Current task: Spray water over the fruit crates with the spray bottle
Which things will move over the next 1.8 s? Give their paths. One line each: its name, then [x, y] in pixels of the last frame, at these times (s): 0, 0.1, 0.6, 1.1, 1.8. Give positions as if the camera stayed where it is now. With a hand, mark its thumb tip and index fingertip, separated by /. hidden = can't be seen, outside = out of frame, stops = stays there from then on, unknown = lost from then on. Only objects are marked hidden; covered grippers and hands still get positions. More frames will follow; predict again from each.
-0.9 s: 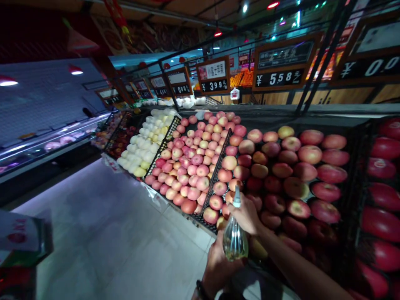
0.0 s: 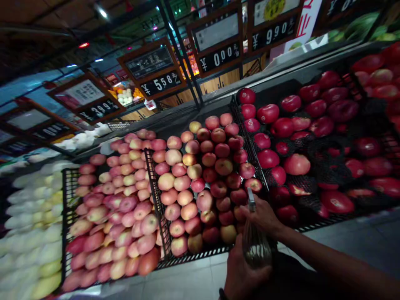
clear ribbed spray bottle: [255, 238] [261, 239] [237, 177] [228, 170] [234, 252]
left hand: [272, 271]/[254, 238] [278, 277]/[260, 239] [251, 196]/[234, 178] [241, 184]/[227, 175] [247, 287]/[234, 250]
right hand: [241, 207]/[246, 205] [249, 207]/[252, 207] [229, 155]/[231, 152] [215, 149]/[218, 145] [224, 218]/[228, 215]

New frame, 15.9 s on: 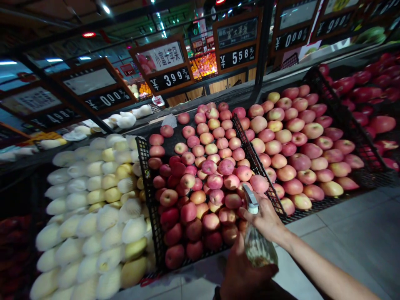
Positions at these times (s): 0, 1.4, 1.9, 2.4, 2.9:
clear ribbed spray bottle: [258, 239] [154, 265] [213, 260] [226, 270] [177, 288]
right hand: [241, 209]/[242, 206] [147, 239]/[149, 233] [214, 223]/[222, 225] [225, 233]/[231, 235] [164, 257]/[167, 247]

